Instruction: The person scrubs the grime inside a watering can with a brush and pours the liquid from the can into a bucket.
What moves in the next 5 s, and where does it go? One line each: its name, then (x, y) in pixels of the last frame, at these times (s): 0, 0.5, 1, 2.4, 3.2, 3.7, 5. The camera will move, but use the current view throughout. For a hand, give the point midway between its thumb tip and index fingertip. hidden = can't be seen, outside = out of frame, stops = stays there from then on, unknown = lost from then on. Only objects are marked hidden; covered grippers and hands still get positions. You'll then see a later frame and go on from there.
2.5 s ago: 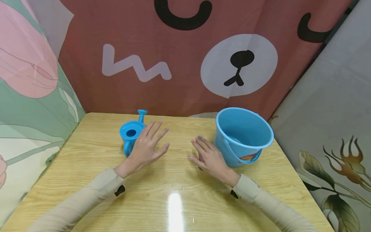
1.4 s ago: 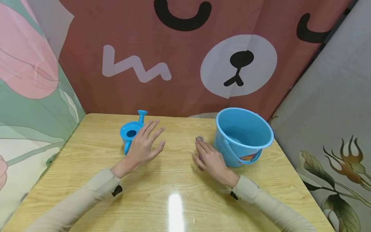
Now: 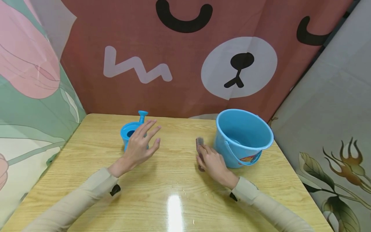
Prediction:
left hand: (161, 133) (159, 131) (156, 131) (143, 131) (140, 131) (136, 132) (126, 136)
right hand: (199, 153) (201, 155) (202, 157) (203, 161) stops

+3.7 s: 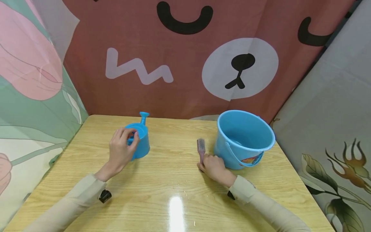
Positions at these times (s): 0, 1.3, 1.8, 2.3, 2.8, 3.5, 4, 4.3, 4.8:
left hand: (137, 133) (127, 137) (127, 141) (129, 143) (132, 144) (132, 146) (130, 143) stops

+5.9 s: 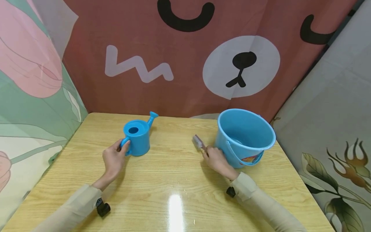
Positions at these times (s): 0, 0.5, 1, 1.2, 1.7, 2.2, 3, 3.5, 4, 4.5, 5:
small blue watering can: (137, 137) (140, 137) (146, 136) (148, 135) (152, 134) (157, 134) (163, 137) (165, 138) stops
pinkish-brown scrub brush: (202, 146) (201, 146) (200, 146) (198, 146) (193, 145) (192, 143) (190, 139) (188, 138) (188, 135) (186, 135) (184, 135)
left hand: (129, 141) (129, 140) (136, 138) (139, 137) (144, 136) (148, 136) (155, 139) (157, 140) stops
right hand: (206, 154) (206, 154) (206, 155) (206, 155) (201, 153) (200, 151) (197, 148) (197, 148) (196, 143) (196, 141) (195, 139)

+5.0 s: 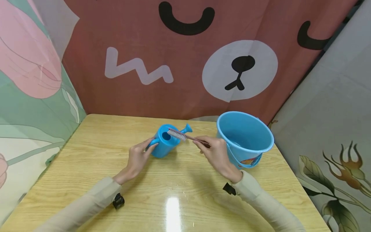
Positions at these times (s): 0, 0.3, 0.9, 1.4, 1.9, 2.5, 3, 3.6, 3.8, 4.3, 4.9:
right hand: (195, 141) (195, 140) (192, 140) (192, 139) (189, 141) (188, 141) (187, 139) (184, 138) (184, 137) stops

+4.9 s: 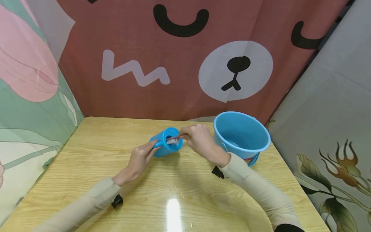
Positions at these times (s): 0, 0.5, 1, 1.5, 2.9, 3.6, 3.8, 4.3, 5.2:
right hand: (181, 136) (176, 137) (179, 133) (179, 135) (178, 132) (176, 131) (175, 132) (177, 135) (172, 133)

